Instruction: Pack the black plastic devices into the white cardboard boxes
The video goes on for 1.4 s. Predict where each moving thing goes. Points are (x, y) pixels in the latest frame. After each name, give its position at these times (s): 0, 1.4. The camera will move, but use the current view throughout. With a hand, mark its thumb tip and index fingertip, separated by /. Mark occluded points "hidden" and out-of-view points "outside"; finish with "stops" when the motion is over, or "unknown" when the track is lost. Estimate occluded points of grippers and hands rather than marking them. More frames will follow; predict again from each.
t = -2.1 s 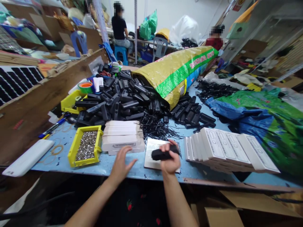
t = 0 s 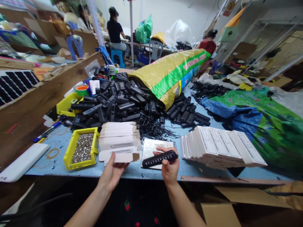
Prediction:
white cardboard box: (120, 157) (135, 159)
left hand: (117, 154)/(120, 150) (137, 163)/(137, 149)
right hand: (159, 159)/(163, 151) (140, 151)/(139, 148)

